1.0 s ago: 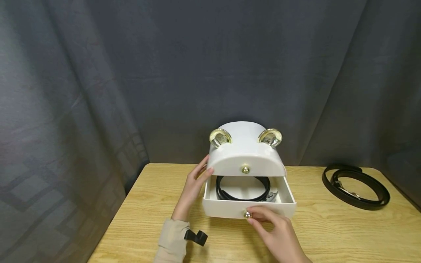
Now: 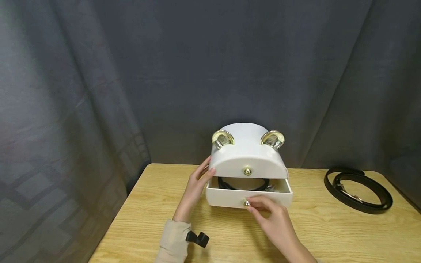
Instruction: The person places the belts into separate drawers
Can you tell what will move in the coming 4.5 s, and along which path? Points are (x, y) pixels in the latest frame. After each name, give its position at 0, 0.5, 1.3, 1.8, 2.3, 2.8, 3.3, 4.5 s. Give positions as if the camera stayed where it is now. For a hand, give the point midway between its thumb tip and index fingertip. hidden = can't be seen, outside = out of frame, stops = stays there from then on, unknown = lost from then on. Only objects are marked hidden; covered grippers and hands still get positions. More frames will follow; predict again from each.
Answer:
white rectangular-front drawer with gold knob: (249, 195) (248, 192) (247, 188) stops
right hand: (250, 208) (250, 203) (249, 196) (249, 195) (249, 194) (249, 192) (249, 191) (252, 207)

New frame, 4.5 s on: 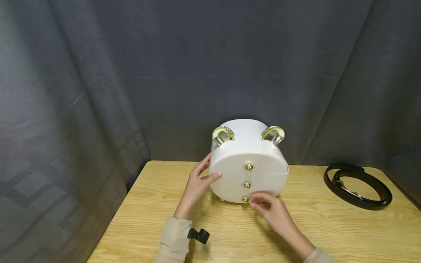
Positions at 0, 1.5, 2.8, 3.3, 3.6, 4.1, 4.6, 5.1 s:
white curved-base drawer with gold knob: (245, 198) (245, 197) (247, 205) (248, 206) stops
right hand: (253, 204) (245, 203) (247, 217) (247, 221) (247, 222) (248, 223) (248, 225) (248, 227)

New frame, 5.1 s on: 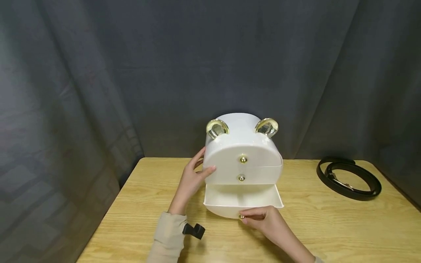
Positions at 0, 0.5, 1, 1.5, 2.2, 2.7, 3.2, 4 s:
right hand: (243, 220) (243, 224) (244, 226) (246, 230) (269, 220) (289, 211) (306, 198) (323, 185)

